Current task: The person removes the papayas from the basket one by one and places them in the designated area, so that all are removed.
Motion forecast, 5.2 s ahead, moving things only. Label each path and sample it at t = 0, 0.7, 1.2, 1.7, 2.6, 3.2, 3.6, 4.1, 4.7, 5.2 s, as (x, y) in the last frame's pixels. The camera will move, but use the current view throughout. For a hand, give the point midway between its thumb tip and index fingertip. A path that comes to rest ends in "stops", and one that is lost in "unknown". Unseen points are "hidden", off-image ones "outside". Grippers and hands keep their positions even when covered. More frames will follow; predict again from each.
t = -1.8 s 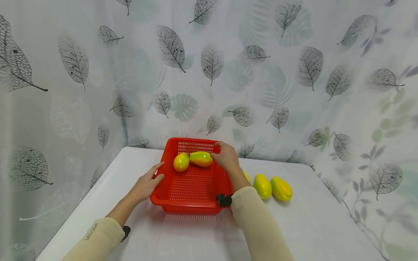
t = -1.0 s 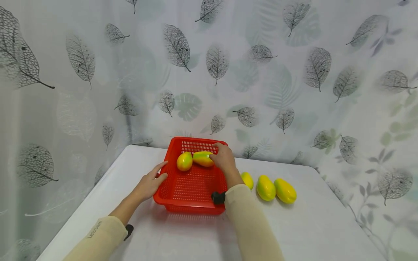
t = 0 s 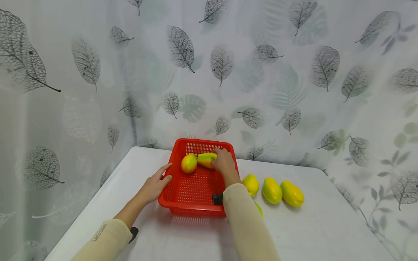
long yellow-green papaya: (208, 160) (207, 160) (207, 159) (207, 159) (208, 160) (208, 160) (210, 157) (214, 151) stops
right hand: (214, 156) (212, 159) (212, 156) (211, 157) (212, 159) (212, 158) (214, 154) (218, 148) (218, 146) (219, 145)

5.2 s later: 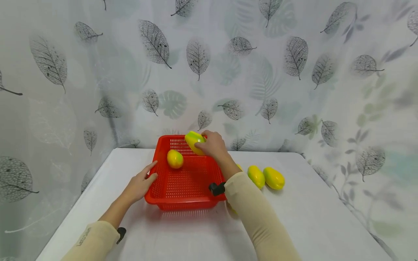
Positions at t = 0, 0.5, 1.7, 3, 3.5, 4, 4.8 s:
long yellow-green papaya: (196, 143) (200, 145) (216, 154) (267, 187) (272, 204) (268, 206) (265, 205)
right hand: (200, 139) (204, 141) (220, 150) (266, 181) (270, 196) stops

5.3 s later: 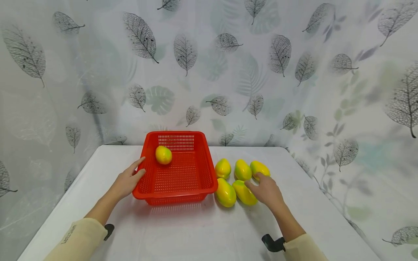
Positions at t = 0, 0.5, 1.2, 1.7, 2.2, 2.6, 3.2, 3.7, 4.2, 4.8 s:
right hand: (253, 179) (235, 164) (212, 150) (197, 145) (191, 142) (186, 142) (179, 143) (175, 144) (172, 148) (165, 151)

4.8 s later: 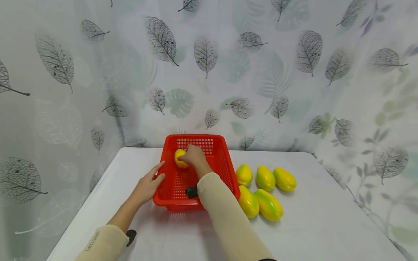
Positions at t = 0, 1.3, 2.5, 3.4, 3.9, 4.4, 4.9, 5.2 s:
yellow papaya: (182, 158) (181, 158) (183, 151) (188, 149) (193, 151) (198, 153) (204, 152) (207, 154)
right hand: (184, 155) (182, 155) (185, 149) (190, 146) (195, 148) (200, 150) (206, 150) (209, 152)

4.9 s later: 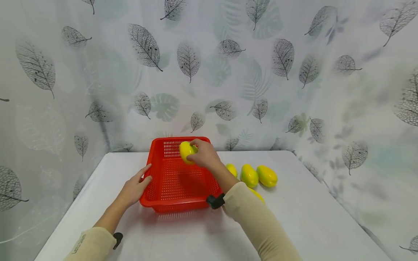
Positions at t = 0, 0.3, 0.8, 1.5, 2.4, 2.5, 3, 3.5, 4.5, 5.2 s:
yellow papaya: (188, 152) (191, 154) (196, 155) (206, 155) (221, 159) (223, 159) (234, 164) (244, 172) (266, 184) (275, 196)
right hand: (190, 150) (194, 152) (198, 154) (208, 154) (223, 158) (226, 158) (236, 164) (246, 171) (270, 183) (279, 195)

